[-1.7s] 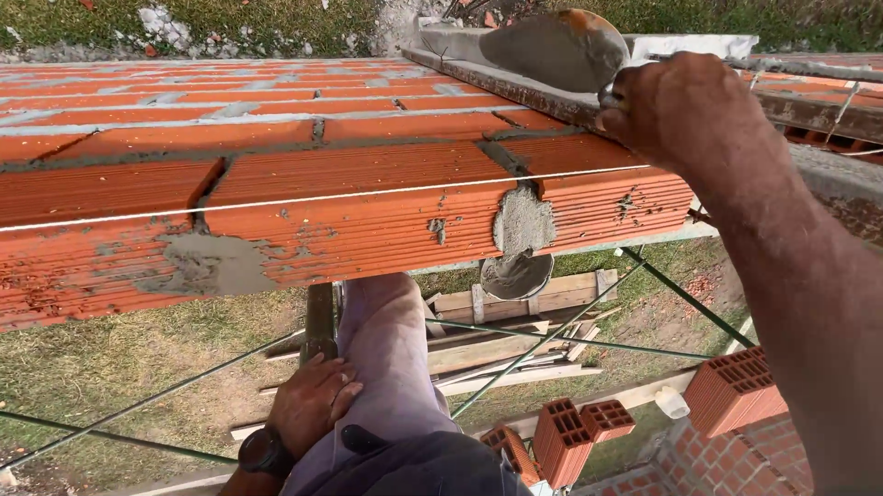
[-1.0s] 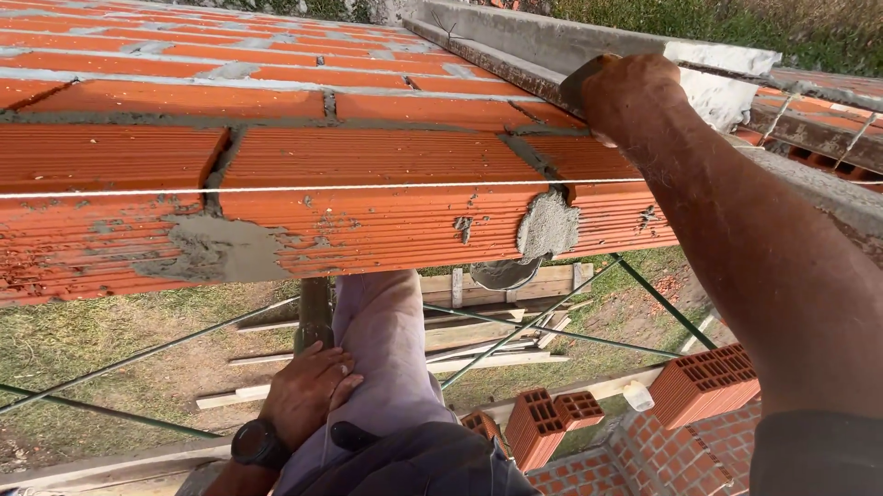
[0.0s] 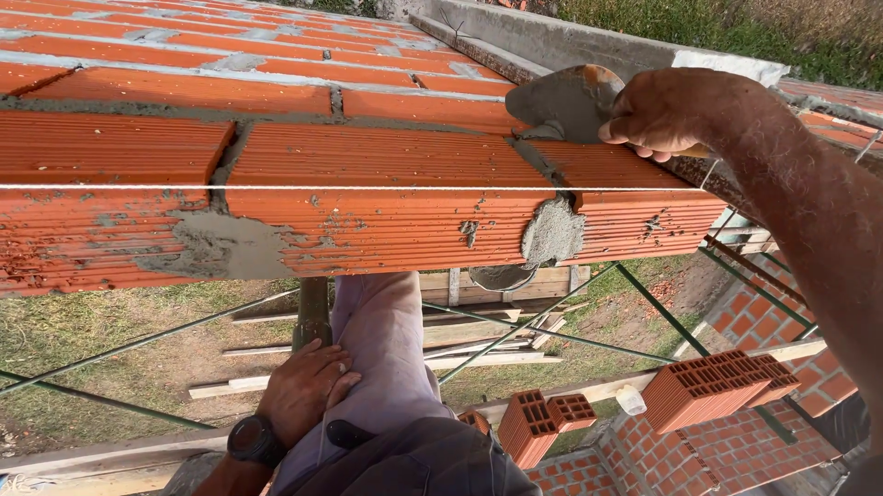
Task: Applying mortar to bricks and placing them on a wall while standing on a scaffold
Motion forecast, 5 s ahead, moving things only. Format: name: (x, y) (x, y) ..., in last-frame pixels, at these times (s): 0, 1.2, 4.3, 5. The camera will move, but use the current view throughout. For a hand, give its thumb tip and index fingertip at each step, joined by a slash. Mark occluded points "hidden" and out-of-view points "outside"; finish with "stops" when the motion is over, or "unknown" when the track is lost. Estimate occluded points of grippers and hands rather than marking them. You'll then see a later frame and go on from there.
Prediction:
steel brick trowel with wooden handle: (573, 103) (561, 45) (526, 300) (535, 340)
left hand: (357, 377)/(350, 366) (360, 375)/(352, 363) (302, 322)/(287, 311) (371, 360)/(344, 354)
right hand: (602, 131)/(627, 150) (626, 95)/(628, 81) (506, 326)/(492, 334) (551, 398)/(537, 382)

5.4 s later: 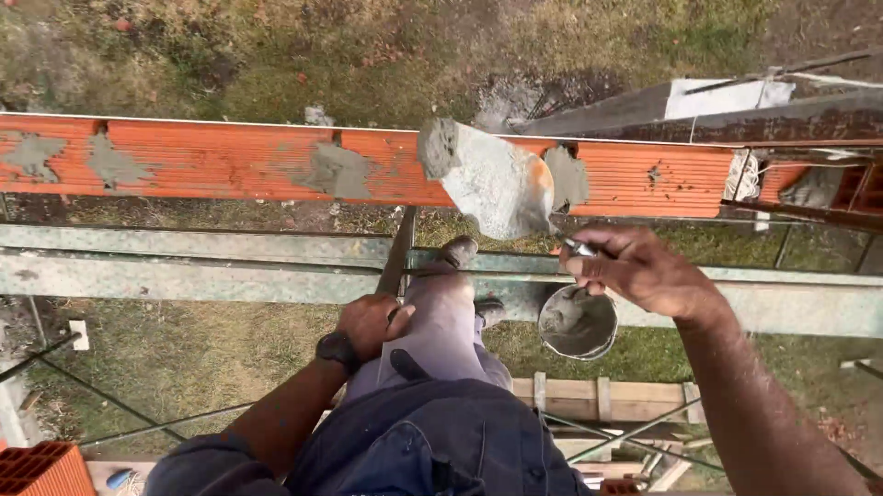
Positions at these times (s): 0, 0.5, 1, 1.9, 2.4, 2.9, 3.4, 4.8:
steel brick trowel with wooden handle: (502, 186) (531, 29) (755, 28) (597, 118) (565, 120) (533, 123) (524, 88) (663, 249)
left hand: (413, 312)/(395, 321) (412, 315)/(398, 314) (411, 315)/(400, 315) (412, 313)/(402, 312) (412, 313)/(402, 313) (410, 312)/(403, 311) (407, 312)/(399, 311) (553, 181)/(550, 150)
right hand: (574, 268)/(565, 270) (590, 76)/(596, 79) (731, 51)/(734, 40) (619, 80)/(675, 80) (584, 85)/(629, 78) (552, 90)/(594, 89) (569, 59)/(614, 53) (628, 332)/(614, 352)

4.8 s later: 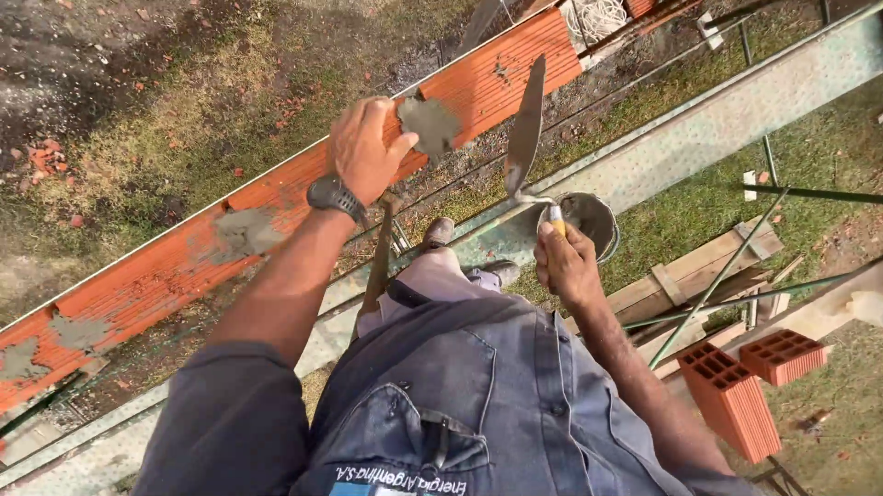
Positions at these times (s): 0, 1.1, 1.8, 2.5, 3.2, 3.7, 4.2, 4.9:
steel brick trowel with wooden handle: (524, 138) (499, 113) (501, 130) (499, 118) (489, 120) (489, 122) (552, 189) (460, 179)
left hand: (412, 139)/(393, 116) (453, 108)/(432, 72) (450, 108)/(429, 70) (448, 105)/(427, 65) (451, 107)/(427, 63) (448, 105)/(429, 81) (450, 105)/(432, 62) (405, 297)/(386, 304)
right hand: (541, 222)/(541, 246) (498, 194)/(499, 216) (505, 205)/(507, 231) (506, 201)/(506, 234) (503, 201)/(504, 227) (499, 202)/(502, 233) (538, 233)/(535, 241) (456, 188)/(446, 197)

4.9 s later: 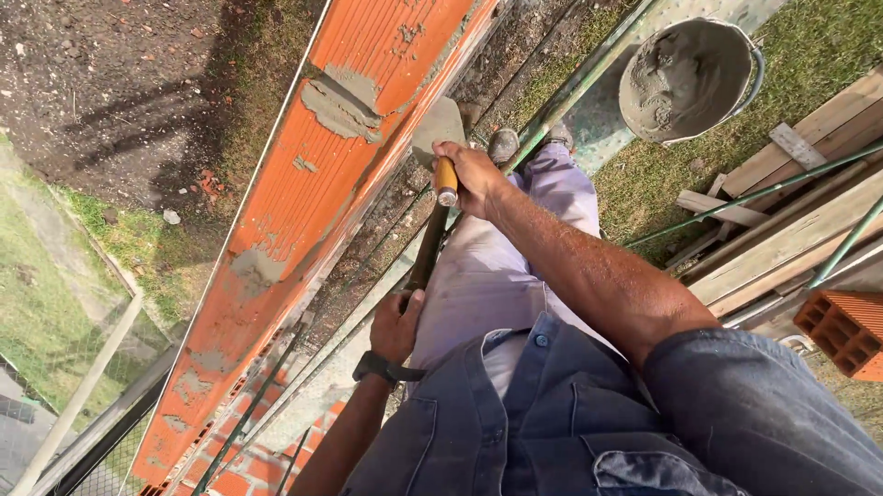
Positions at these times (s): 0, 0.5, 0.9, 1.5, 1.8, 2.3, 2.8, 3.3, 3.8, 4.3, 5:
steel brick trowel with wooden handle: (439, 131) (440, 102) (439, 114) (474, 52) (496, 31) (558, 104) (392, 69) (421, 49) (354, 167) (365, 145) (376, 138)
left hand: (422, 287)/(414, 292) (408, 284)/(404, 292) (410, 286)/(405, 296) (410, 289)/(407, 297) (413, 288)/(409, 296) (417, 288)/(411, 299) (414, 296)/(409, 308) stops
right hand: (436, 147)/(433, 158) (417, 124)/(415, 147) (401, 152)/(398, 177) (438, 101)/(431, 122) (477, 88)/(471, 108) (587, 185)/(590, 202) (499, 136)/(503, 107) (487, 148)/(493, 147) (403, 246)/(412, 246) (407, 244)/(417, 229) (407, 228)/(424, 213)

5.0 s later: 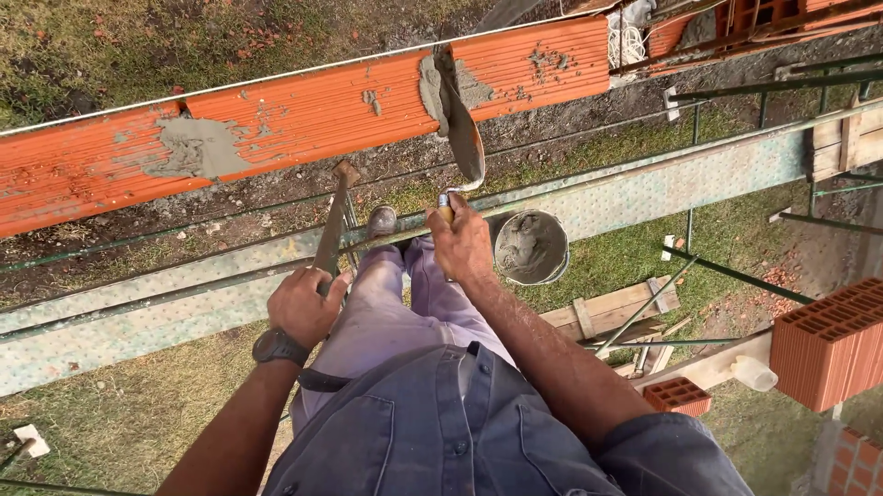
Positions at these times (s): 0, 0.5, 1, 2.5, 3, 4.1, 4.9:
steel brick trowel with wooden handle: (464, 132) (465, 129) (488, 195) outside outside (471, 18) (385, 5)
left hand: (349, 275)/(327, 279) (348, 277)/(328, 282) (350, 277)/(329, 283) (335, 267)/(327, 267) (335, 261)/(328, 265) (328, 258)/(323, 264) (338, 263)/(331, 265)
right hand: (437, 210)/(441, 209) (449, 228)/(457, 212) (510, 270)/(513, 255) outside outside (515, 17)/outside outside

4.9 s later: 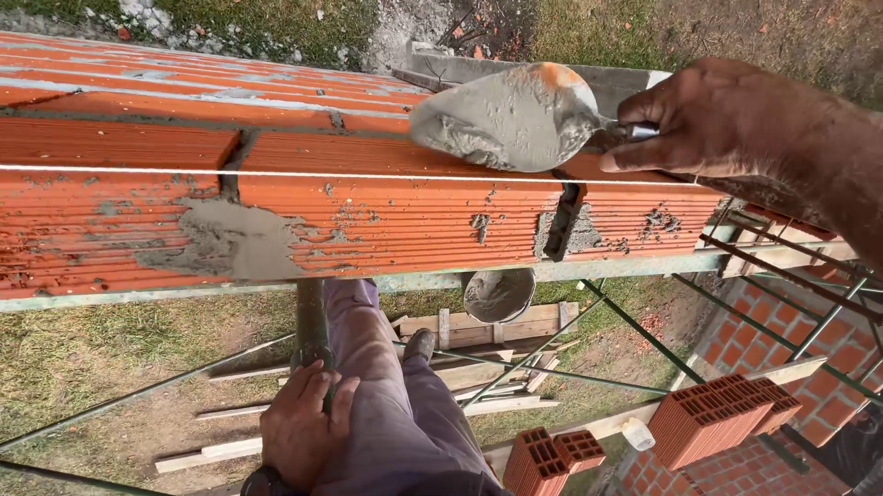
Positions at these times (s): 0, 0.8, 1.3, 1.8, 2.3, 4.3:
steel brick trowel with wooden handle: (521, 118) (741, 281) (690, 331) (639, 284) (638, 268) (517, 300)
left hand: (352, 379)/(339, 373) (368, 398)/(341, 377) (600, 195)/(565, 202) (584, 179)/(576, 155) (580, 180)/(572, 162) unknown
right hand: (614, 157)/(646, 146) (703, 375)/(711, 380) (665, 418)/(642, 419) (629, 368)/(605, 375) (619, 355)/(596, 365) (506, 321)/(505, 324)

